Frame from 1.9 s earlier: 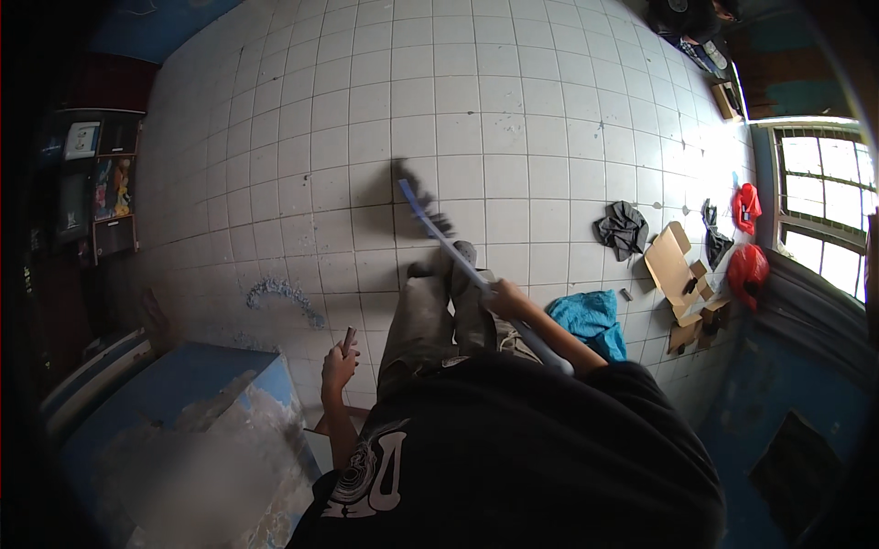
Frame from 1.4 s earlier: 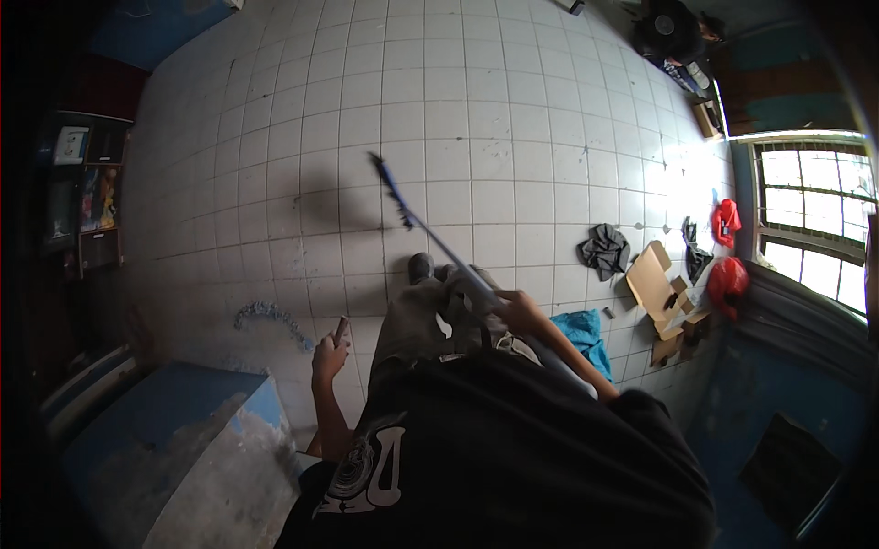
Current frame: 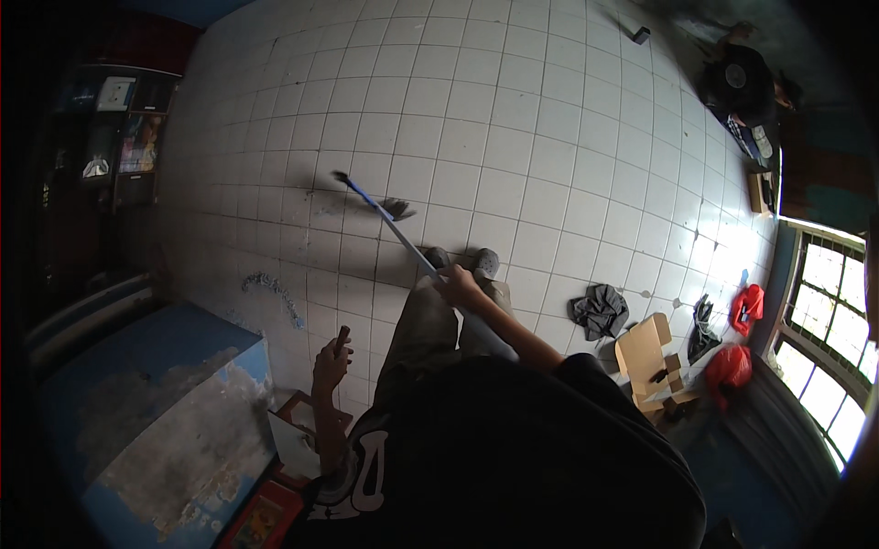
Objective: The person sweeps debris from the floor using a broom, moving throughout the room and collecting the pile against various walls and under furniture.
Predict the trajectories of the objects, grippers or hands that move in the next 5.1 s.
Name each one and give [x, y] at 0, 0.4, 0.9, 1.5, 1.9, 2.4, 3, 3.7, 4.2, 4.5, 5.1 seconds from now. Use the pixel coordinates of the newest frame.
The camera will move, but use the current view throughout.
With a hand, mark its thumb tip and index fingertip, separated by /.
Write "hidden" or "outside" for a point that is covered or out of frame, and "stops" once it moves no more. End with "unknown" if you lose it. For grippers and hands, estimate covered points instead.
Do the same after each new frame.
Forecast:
blue broom with black bristles: [402, 237] [546, 193] [468, 149] [362, 116] [548, 19] [494, 17] outside [327, 1] outside outside [224, 61]
small dark stick-shaped object: [341, 339] [351, 312] [307, 267] [300, 230] [314, 164] [317, 120] [308, 77] [296, 78] [291, 66] [291, 72] [232, 97]
left hand: [345, 348]/[348, 341] [348, 324]/[351, 319] [307, 277]/[312, 273] [299, 242]/[304, 237] [308, 175]/[312, 172] [318, 124]/[322, 127] [308, 82]/[312, 84] [299, 75]/[302, 79] [295, 60]/[299, 65] [294, 67]/[297, 71] [233, 90]/[237, 94]
right hand: [439, 286]/[439, 282] [568, 260]/[572, 249] [489, 182]/[496, 178] [410, 146]/[407, 139] [567, 54]/[567, 56] [517, 34]/[520, 39] outside outside outside outside [237, 39]/[243, 38]

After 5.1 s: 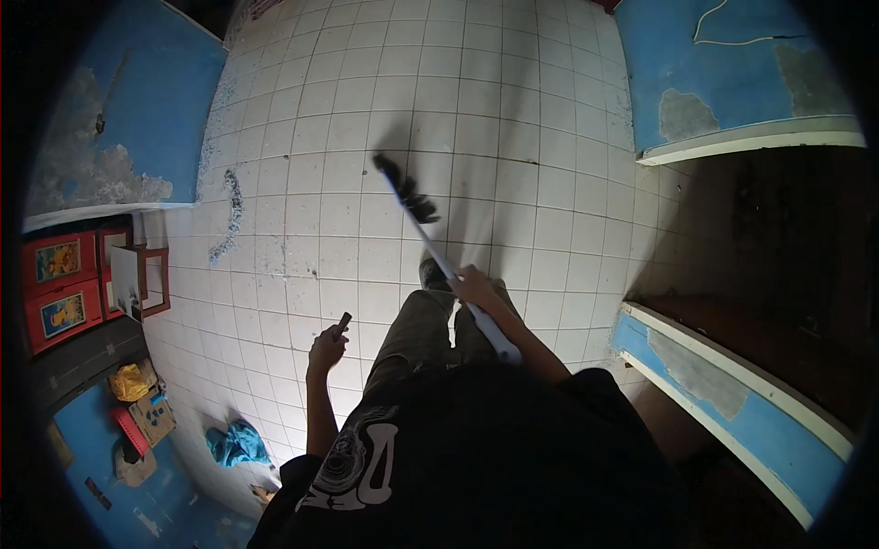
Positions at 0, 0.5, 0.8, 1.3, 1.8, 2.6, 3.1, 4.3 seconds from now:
blue broom with black bristles: [429, 244] [555, 196] [637, 179] [502, 143] [529, 93] [550, 75] [454, 24] [599, 8]
small dark stick-shaped object: [341, 324] [392, 264] [415, 251] [403, 246] [382, 179] [400, 125] [411, 104] [449, 60]
left hand: [344, 338]/[345, 330] [387, 281]/[387, 274] [411, 263]/[412, 256] [404, 261]/[405, 256] [382, 191]/[381, 189] [403, 133]/[403, 135] [416, 108]/[416, 112] [463, 62]/[461, 68]
right hand: [456, 280]/[459, 282] [582, 260]/[581, 248] [641, 217]/[639, 220] [535, 179]/[533, 186] [578, 142]/[572, 138] [587, 103]/[582, 103] [505, 46]/[499, 51] [621, 22]/[621, 25]

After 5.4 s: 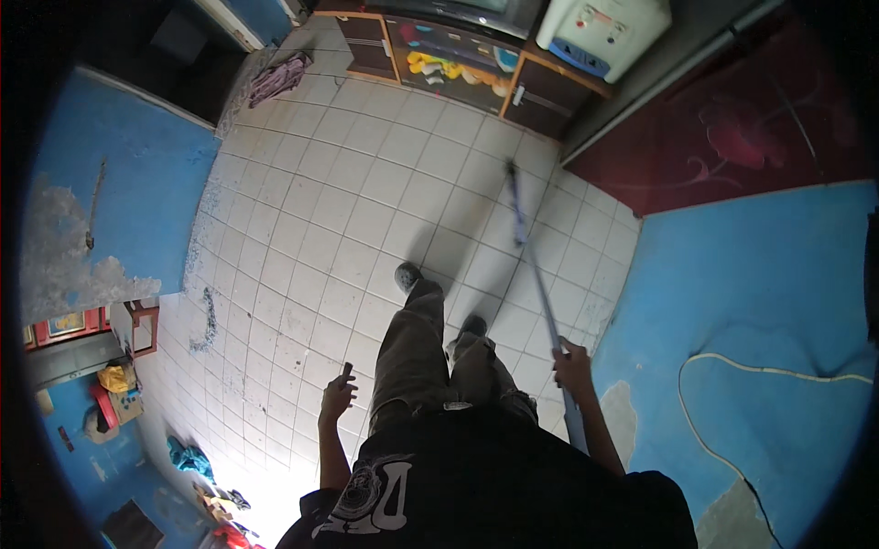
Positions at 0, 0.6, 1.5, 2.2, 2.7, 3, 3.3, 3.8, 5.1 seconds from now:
blue broom with black bristles: [538, 280] [435, 241] [338, 103] [225, 147] [245, 100] [203, 142] [193, 90] [176, 144] [162, 183]
small dark stick-shaped object: [345, 373] [314, 334] [265, 289] [242, 260] [207, 213] [192, 204] [197, 198] [196, 188] hidden
left hand: [350, 387]/[354, 379] [319, 346]/[320, 341] [268, 298]/[270, 294] [243, 264]/[247, 264] [207, 217]/[210, 218] [192, 205]/[195, 207] [196, 196]/[201, 199] [197, 180]/[202, 184] unknown
right hand: [553, 349]/[556, 338] [466, 274]/[466, 272] [358, 111]/[364, 115] [254, 130]/[257, 133] [257, 94]/[262, 96] [221, 120]/[224, 123] [205, 75]/[209, 77] [185, 131]/[189, 131] [168, 165]/[173, 163]

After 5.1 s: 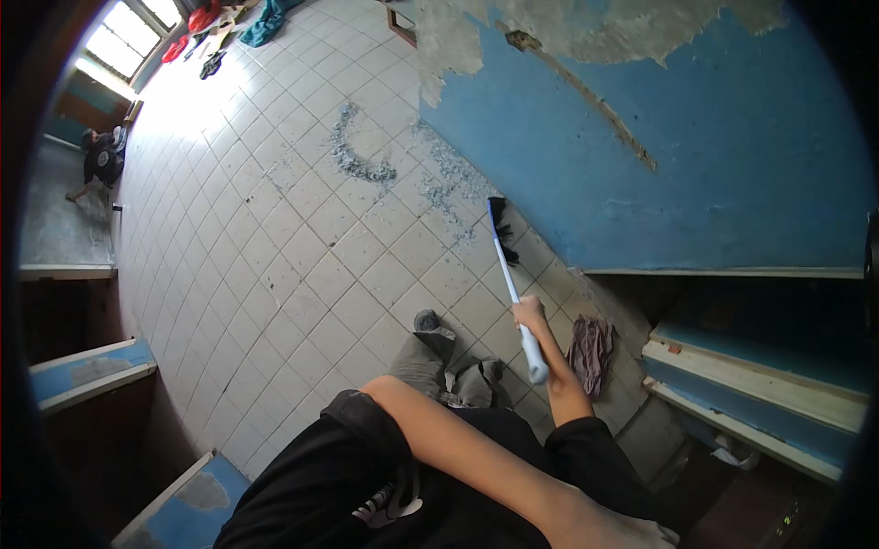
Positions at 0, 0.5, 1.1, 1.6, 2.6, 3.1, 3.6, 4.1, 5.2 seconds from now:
blue broom with black bristles: [505, 270] [544, 302] [489, 223] [492, 235] [449, 213] [393, 186] [360, 96] [401, 124] [404, 112]
small dark stick-shaped object: hidden [398, 305] [341, 329] [348, 310] [262, 292] [261, 301] [253, 309] [248, 287] [251, 326]
left hand: outside [402, 307]/[402, 304] [348, 342]/[344, 335] [353, 319]/[351, 314] [262, 300]/[265, 296] [260, 312]/[264, 308] [256, 313]/[259, 311] [253, 289]/[258, 288] [255, 330]/[260, 327]
right hand: [517, 306]/[516, 310] [548, 320]/[548, 324] [514, 259]/[513, 265] [514, 254]/[513, 258] [449, 233]/[453, 238] [410, 229]/[414, 230] [378, 132]/[383, 125] [428, 174]/[435, 166] [431, 154]/[436, 147]

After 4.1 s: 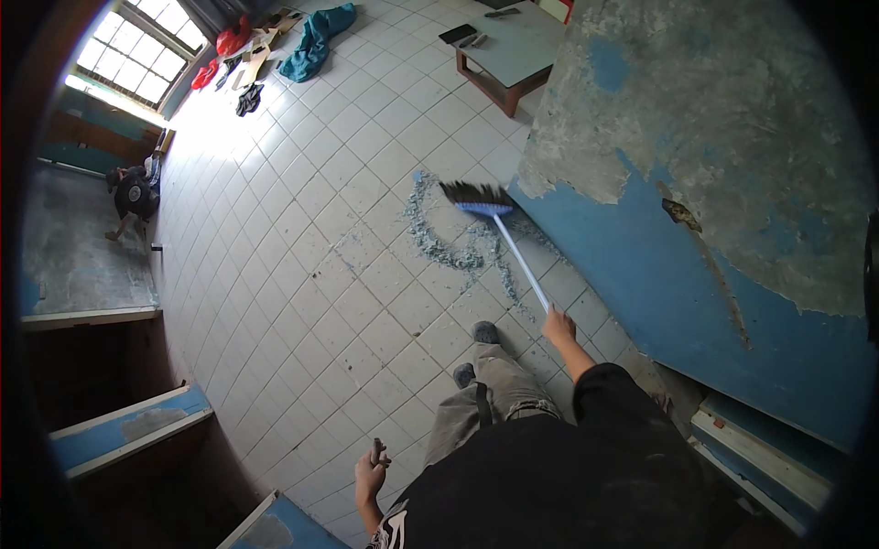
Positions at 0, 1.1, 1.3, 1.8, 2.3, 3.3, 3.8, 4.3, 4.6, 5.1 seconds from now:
blue broom with black bristles: [515, 251] [521, 240] [515, 245] [549, 286] [521, 268] [478, 315] [517, 356] [538, 357] [557, 360] [544, 382]
small dark stick-shaped object: [375, 452] [379, 478] [391, 467] [393, 447] [403, 435] [384, 461] [383, 477] [382, 475] [379, 456] [385, 464]
pile of blue paint chips: [433, 242] [433, 242] [433, 242] [433, 242] [433, 242] [437, 282] [456, 289] stops
left hand: [382, 456]/[384, 449] [386, 484]/[387, 476] [395, 475]/[397, 468] [399, 454]/[401, 446] [408, 445]/[409, 436] [390, 470]/[391, 462] [386, 487]/[384, 480] [386, 485]/[388, 476] [381, 469]/[384, 457] [388, 475]/[390, 465]
right hand: [548, 322]/[553, 308] [551, 298]/[554, 286] [554, 306]/[555, 289] [585, 345]/[587, 335] [573, 336]/[574, 324] [546, 359]/[545, 344] [561, 419]/[565, 401] [560, 405]/[562, 395] [576, 419]/[577, 407] [568, 453]/[572, 439]

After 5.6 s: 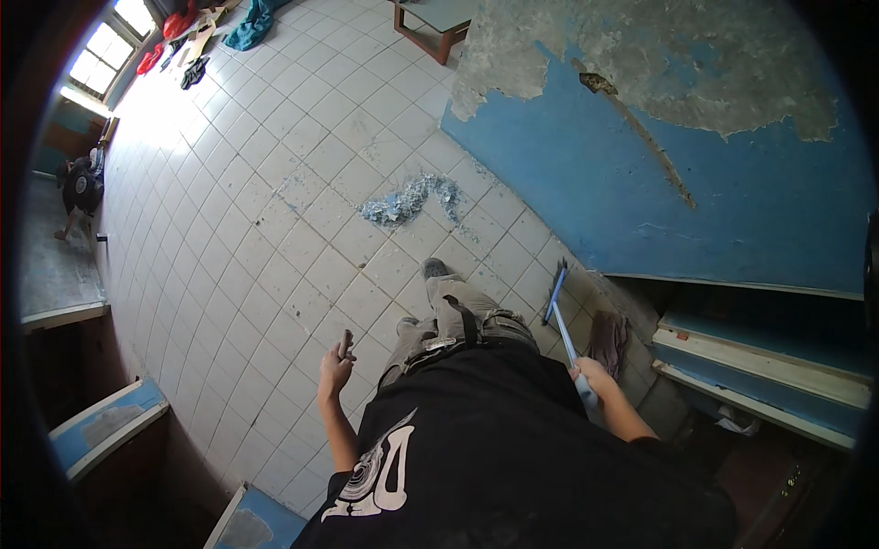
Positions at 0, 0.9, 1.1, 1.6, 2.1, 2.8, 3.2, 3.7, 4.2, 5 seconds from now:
blue broom with black bristles: [564, 332] [462, 220] [481, 217] [437, 224] [416, 223] [509, 204] [475, 233] [397, 248] [331, 261] [461, 295]
small dark stick-shaped object: [345, 343] [343, 383] [338, 383] [344, 382] [338, 384] [363, 338] [372, 351] [365, 420] [378, 440] [324, 397]
pile of blue paint chips: [405, 203] [405, 203] [405, 203] [386, 211] [373, 216] [374, 195] [374, 195] [330, 231] [271, 255] [274, 268]
left hand: [346, 357]/[349, 346] [349, 390]/[348, 378] [346, 391]/[345, 379] [350, 389]/[349, 377] [346, 393]/[342, 378] [366, 349]/[364, 335] [376, 361]/[373, 345] [369, 427]/[367, 414] [384, 445]/[383, 439] [326, 412]/[329, 397]
right hand: [574, 359]/[571, 361] [489, 253]/[486, 255] [513, 258]/[508, 251] [481, 253]/[477, 252] [451, 244]/[454, 246] [550, 231]/[544, 228] [503, 246]/[501, 247] [424, 258]/[423, 259] [348, 267]/[350, 266] [497, 329]/[491, 316]

